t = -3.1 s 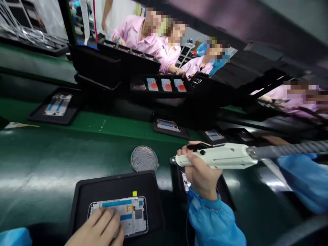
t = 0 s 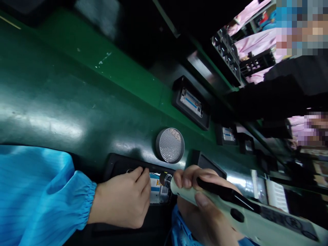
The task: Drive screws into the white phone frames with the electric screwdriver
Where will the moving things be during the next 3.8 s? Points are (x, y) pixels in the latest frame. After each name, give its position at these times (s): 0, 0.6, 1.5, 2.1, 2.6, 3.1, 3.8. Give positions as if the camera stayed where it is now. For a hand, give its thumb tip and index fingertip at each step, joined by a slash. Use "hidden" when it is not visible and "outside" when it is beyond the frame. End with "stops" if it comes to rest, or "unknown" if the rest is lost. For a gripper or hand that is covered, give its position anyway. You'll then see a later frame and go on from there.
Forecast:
white electric screwdriver: (243, 215) (238, 215) (233, 214) outside hidden hidden hidden
white phone frame: (150, 187) (150, 187) (150, 187) (163, 194) (175, 228) (171, 226) (162, 218)
left hand: (147, 203)/(148, 189) (147, 203)/(149, 189) (148, 205)/(149, 191) (151, 207)/(162, 197) outside/(169, 223) (159, 240)/(168, 222) (144, 226)/(168, 212)
right hand: (196, 189)/(204, 178) (193, 189)/(205, 180) (191, 190)/(200, 183) unknown

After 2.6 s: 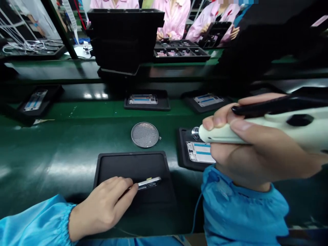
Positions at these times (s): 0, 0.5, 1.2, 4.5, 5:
white electric screwdriver: (277, 128) (294, 130) (307, 130) hidden hidden
white phone frame: (139, 184) (143, 188) (142, 189) (67, 96) (67, 96)
black tray: (147, 100) (147, 100) (147, 100) (124, 105) (126, 140)
white phone frame: (143, 100) (143, 100) (143, 100) (119, 103) (115, 151)
left hand: (127, 195)/(138, 185) (128, 195)/(142, 187) (126, 195)/(148, 185) (118, 116)/(118, 111) (106, 161)/(108, 153)
right hand: (235, 120)/(243, 108) (244, 118)/(255, 107) (245, 118)/(258, 111) unknown

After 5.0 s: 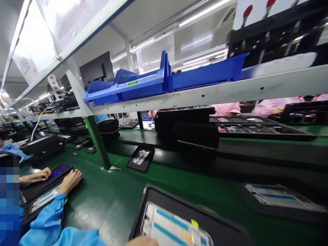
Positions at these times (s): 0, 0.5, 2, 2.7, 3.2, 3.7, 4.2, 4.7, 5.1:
white electric screwdriver: hidden hidden (200, 196) (203, 199) (224, 207) (179, 207) (175, 207) (262, 235) (266, 231)
black tray: (187, 222) outside outside stops
white phone frame: (174, 229) outside stops
left hand: (159, 237)/(162, 226) outside outside outside outside outside outside outside outside

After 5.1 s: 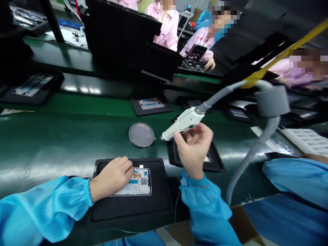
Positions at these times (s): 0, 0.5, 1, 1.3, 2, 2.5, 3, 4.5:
white electric screwdriver: (183, 122) (177, 124) (177, 124) (177, 124) (177, 124) (177, 124) (177, 124) hidden
left hand: (131, 170)/(132, 170) (131, 168)/(130, 173) (131, 167)/(130, 174) (123, 175)/(124, 176) (129, 181)/(132, 168) (129, 182)/(132, 169) (129, 184)/(131, 170) (128, 181)/(129, 179)
right hand: (173, 134)/(190, 126) (145, 174)/(141, 175) (146, 173)/(140, 172) (145, 171)/(142, 172) (143, 173)/(140, 173) (143, 169)/(143, 173) (162, 153)/(172, 151) unknown

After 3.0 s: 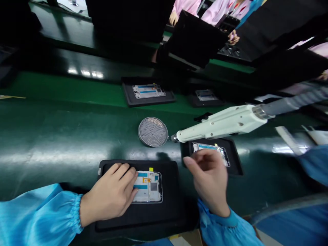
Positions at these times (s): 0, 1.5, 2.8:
left hand: (137, 188)/(139, 171) (137, 186)/(137, 182) (136, 192)/(138, 181)

